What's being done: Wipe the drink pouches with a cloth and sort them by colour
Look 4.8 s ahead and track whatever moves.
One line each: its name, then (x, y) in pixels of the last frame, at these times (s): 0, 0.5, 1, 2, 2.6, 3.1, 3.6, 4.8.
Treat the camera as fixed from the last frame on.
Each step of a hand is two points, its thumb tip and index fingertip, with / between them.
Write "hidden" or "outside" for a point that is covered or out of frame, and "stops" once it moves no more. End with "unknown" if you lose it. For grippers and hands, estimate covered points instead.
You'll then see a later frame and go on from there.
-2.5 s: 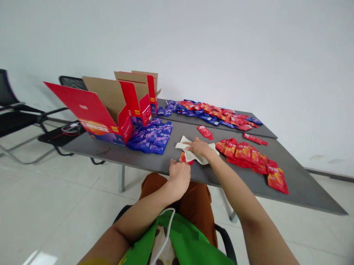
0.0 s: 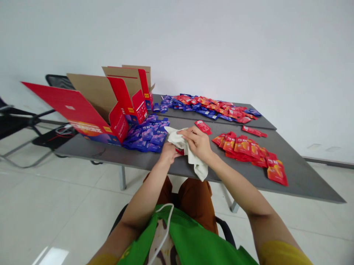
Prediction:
white cloth: (190, 151) (195, 150) (194, 160) (198, 153) (197, 160) (193, 153) (200, 161) (191, 159)
red drink pouch: (179, 149) (181, 153) (177, 152) (180, 152) (182, 123) (244, 145) hidden hidden
red drink pouch: (203, 127) (203, 127) (203, 127) (203, 127) (203, 127) (203, 127) (202, 124) (186, 134)
left hand: (177, 144)/(181, 142) (178, 148)/(182, 147) (176, 151)/(181, 145) (179, 152)/(182, 148) (176, 126)/(177, 120) (248, 144)/(252, 143) (221, 127)/(223, 123) (184, 135)/(184, 138)
right hand: (184, 137)/(178, 132) (181, 139)/(179, 138) (175, 147)/(178, 143) (180, 146)/(182, 146) (176, 155)/(176, 156) (175, 155)/(176, 154) (175, 158)/(176, 155) (182, 135)/(182, 133)

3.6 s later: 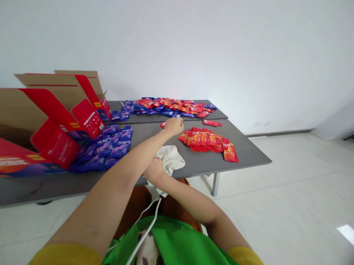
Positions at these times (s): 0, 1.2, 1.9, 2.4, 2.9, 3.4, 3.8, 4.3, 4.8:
white cloth: (168, 162) (155, 164) (167, 152) (159, 165) (166, 153) (164, 154) (166, 147) (167, 148) (154, 142)
red drink pouch: (167, 125) (149, 140) (149, 156) (146, 161) (145, 162) (146, 162) (147, 158) (145, 159) (138, 143)
left hand: (181, 125)/(183, 121) (146, 141)/(147, 143) (147, 161)/(152, 155) (143, 163)/(149, 157) (141, 164)/(147, 158) (144, 162)/(147, 156) (142, 165)/(147, 159) (140, 166)/(145, 159) (136, 157)/(137, 151)
right hand: (141, 167)/(142, 163) (139, 142)/(141, 139) (152, 141)/(157, 139) (138, 153)/(142, 152) (144, 148)/(146, 146) (143, 156)/(143, 154) (146, 139)/(147, 137) (148, 149)/(147, 143) (149, 130)/(154, 123)

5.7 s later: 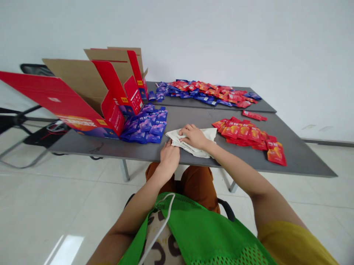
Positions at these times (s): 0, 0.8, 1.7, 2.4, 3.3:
white cloth: (194, 142) (199, 144) (189, 141) (220, 152) (227, 153)
left hand: (176, 146)/(179, 140) (177, 150)/(180, 146) (176, 148)/(180, 144) (175, 148)/(180, 141) (174, 149)/(174, 147)
right hand: (180, 139)/(180, 134) (187, 143)/(182, 134) (177, 131)/(171, 130) (202, 138)/(197, 134) (208, 143)/(201, 141)

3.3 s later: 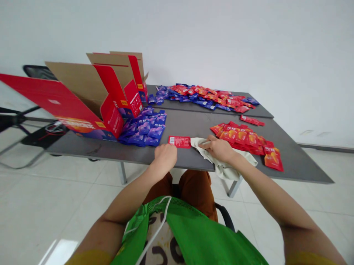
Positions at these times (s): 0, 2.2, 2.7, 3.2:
white cloth: (224, 158) (185, 142) (184, 142) hidden
red drink pouch: (180, 142) (217, 131) (215, 125) (221, 127)
left hand: (171, 153)/(172, 151) (217, 134)/(216, 134) (215, 125)/(210, 125) (218, 127)/(218, 127)
right hand: (206, 148)/(198, 145) (172, 138)/(173, 133) (172, 136)/(173, 132) unknown

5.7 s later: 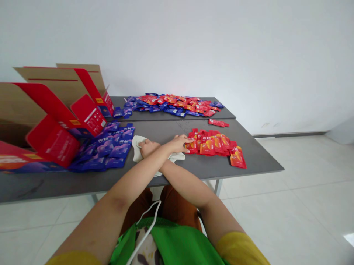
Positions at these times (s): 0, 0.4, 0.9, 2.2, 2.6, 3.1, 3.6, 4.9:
white cloth: (155, 153) (155, 152) (160, 160) (164, 156) (159, 159) (160, 160) (162, 162) (162, 166)
red drink pouch: hidden hidden hidden (156, 101) (156, 100) (147, 123) hidden (141, 161)
left hand: (188, 152)/(193, 141) (185, 151)/(190, 144) (174, 133)/(177, 133) (156, 103)/(156, 104) (154, 104)/(155, 96) (136, 117)/(139, 117) (142, 151)/(144, 151) (139, 157)/(142, 157)
right hand: (143, 148)/(142, 147) (143, 147)/(141, 146) (144, 147)/(145, 147) (145, 152)/(142, 152) (144, 149)/(143, 150) (147, 145)/(148, 139) (140, 150)/(142, 142) (143, 156)/(141, 155)

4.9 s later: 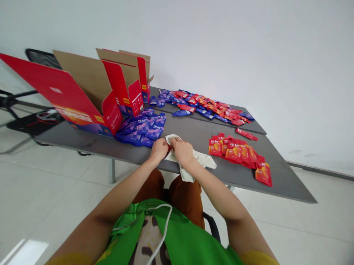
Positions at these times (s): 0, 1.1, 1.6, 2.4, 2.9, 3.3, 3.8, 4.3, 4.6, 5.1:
white cloth: (189, 158) (194, 166) (207, 163) (195, 165) (198, 160) (197, 167) (198, 170) (194, 164) (196, 160) (194, 165)
red drink pouch: (169, 148) (172, 145) (177, 142) (181, 157) (181, 157) (180, 154) (179, 156) (182, 150) (178, 155) (176, 157)
left hand: (168, 144)/(170, 145) (168, 143)/(168, 145) (166, 140)/(170, 138) (180, 172)/(180, 166) (176, 165)/(180, 159) (174, 164)/(179, 158) (174, 162)/(178, 157) stops
right hand: (175, 144)/(171, 143) (184, 148)/(182, 148) (200, 140)/(199, 137) (173, 157)/(172, 150) (182, 143)/(184, 140) (187, 144)/(183, 142) (181, 149)/(181, 147) (179, 150)/(175, 147) (178, 147)/(176, 146) (182, 148)/(177, 146)

